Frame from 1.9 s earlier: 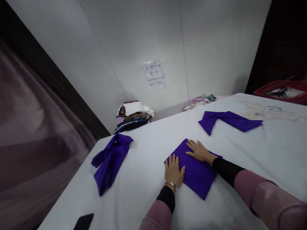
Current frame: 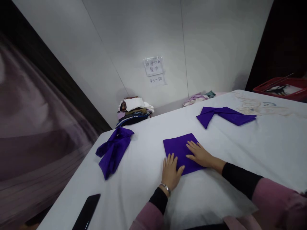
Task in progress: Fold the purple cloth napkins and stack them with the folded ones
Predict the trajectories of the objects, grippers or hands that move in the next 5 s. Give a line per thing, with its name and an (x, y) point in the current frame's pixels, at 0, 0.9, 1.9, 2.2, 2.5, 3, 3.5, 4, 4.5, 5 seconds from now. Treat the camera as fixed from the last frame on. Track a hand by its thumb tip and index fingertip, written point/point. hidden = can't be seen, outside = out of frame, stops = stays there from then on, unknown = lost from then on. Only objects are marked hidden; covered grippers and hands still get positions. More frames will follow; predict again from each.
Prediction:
square folded purple cloth napkin: (184, 153) (185, 154) (185, 152) (186, 154) (186, 154) (186, 157) (185, 159) (186, 155) stops
left hand: (182, 166)/(177, 157) (178, 157)/(171, 149) (177, 174)/(184, 169) (188, 182)/(182, 165) (192, 184)/(181, 166) stops
right hand: (186, 156)/(184, 145) (183, 141)/(185, 134) (209, 171)/(198, 163) (172, 172)/(165, 159) (160, 176)/(154, 165) (157, 155)/(153, 147) (155, 141)/(154, 136) (162, 160)/(159, 150) (162, 144)/(161, 137) (186, 142)/(186, 135)

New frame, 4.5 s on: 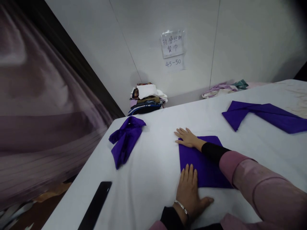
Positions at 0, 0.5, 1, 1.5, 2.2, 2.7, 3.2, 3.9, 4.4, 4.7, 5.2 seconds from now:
left hand: (210, 199)/(197, 170) (212, 199)/(197, 170) (205, 190)/(199, 171) (194, 183)/(196, 177) (183, 183)/(185, 183) (189, 182)/(190, 178) (202, 179)/(198, 165) (236, 204)/(222, 175) (233, 204)/(224, 174) (229, 201)/(223, 173) (229, 202)/(222, 174)
right hand: (176, 141)/(174, 133) (205, 143)/(206, 134) (241, 170)/(231, 162) (243, 186)/(231, 181) (248, 196)/(234, 183) (248, 198)/(236, 186) (248, 199)/(236, 186) (190, 182)/(181, 164) (171, 151)/(169, 142) unknown

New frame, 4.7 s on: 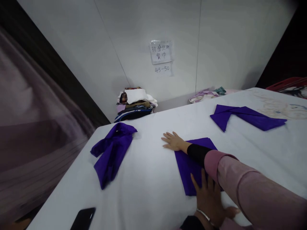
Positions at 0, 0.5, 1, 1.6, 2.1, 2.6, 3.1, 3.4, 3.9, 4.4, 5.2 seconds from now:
square folded purple cloth napkin: (197, 165) (201, 165) (197, 164) (198, 164) (199, 162) (204, 162) stops
left hand: (230, 202)/(221, 173) (230, 204)/(220, 175) (226, 201)/(222, 177) (223, 197)/(219, 174) (229, 201)/(221, 176) (238, 216)/(226, 182) (210, 201)/(197, 180) (214, 226)/(193, 193) (209, 214)/(190, 186) (196, 209)/(191, 196) (214, 216)/(197, 182)

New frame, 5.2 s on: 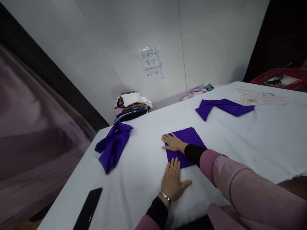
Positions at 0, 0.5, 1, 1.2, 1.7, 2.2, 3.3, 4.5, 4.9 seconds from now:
left hand: (191, 182)/(181, 161) (180, 164)/(180, 157) (184, 159)/(171, 147) (184, 159)/(171, 148) (186, 160)/(173, 150) (186, 159)/(172, 150) (185, 159)/(173, 149) (169, 143)/(167, 136) (170, 143)/(166, 137)
right hand: (162, 148)/(161, 139) (163, 148)/(161, 140) (163, 147)/(161, 140) (164, 146)/(161, 140) (162, 143)/(161, 135) (162, 131)/(163, 126) (200, 165)/(194, 150) (163, 145)/(165, 136) (172, 140)/(173, 133)

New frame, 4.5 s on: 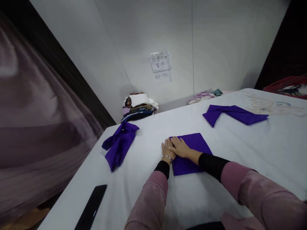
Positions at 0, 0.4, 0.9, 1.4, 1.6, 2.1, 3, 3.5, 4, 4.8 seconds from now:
left hand: (174, 147)/(172, 139) (176, 146)/(172, 140) (176, 146)/(172, 140) (176, 145)/(171, 139) (180, 152)/(177, 145) (187, 172)/(184, 159) (176, 175)/(180, 173) (180, 168)/(183, 163) (177, 174)/(181, 176) (178, 175)/(181, 181)
right hand: (169, 148)/(171, 139) (178, 144)/(179, 137) (188, 139)/(191, 133) (181, 166)/(180, 152) (183, 169)/(182, 154) (221, 162)/(214, 152) (224, 169)/(214, 166) (218, 174)/(210, 164) (165, 161)/(161, 154) (160, 142)/(158, 136)

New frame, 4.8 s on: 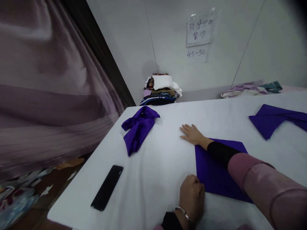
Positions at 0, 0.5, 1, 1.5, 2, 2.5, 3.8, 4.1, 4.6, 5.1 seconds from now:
square folded purple cloth napkin: (222, 166) (222, 166) (222, 165) (223, 167) (227, 166) (207, 160) (212, 163) stops
left hand: (201, 186)/(205, 195) (204, 177)/(205, 181) (226, 198)/(222, 169) (232, 229)/(217, 184) (210, 188)/(212, 185) (178, 164)/(182, 160) (209, 190)/(211, 184) (212, 193)/(214, 187) (214, 196)/(215, 189) (214, 199)/(217, 191)
right hand: (181, 137)/(180, 129) (182, 135)/(180, 128) (182, 134)/(180, 129) (181, 134)/(179, 129) (212, 138)/(209, 134) (233, 154)/(227, 149) (230, 198)/(218, 194) (239, 204)/(226, 195) (240, 208)/(229, 202) (233, 200)/(222, 195)

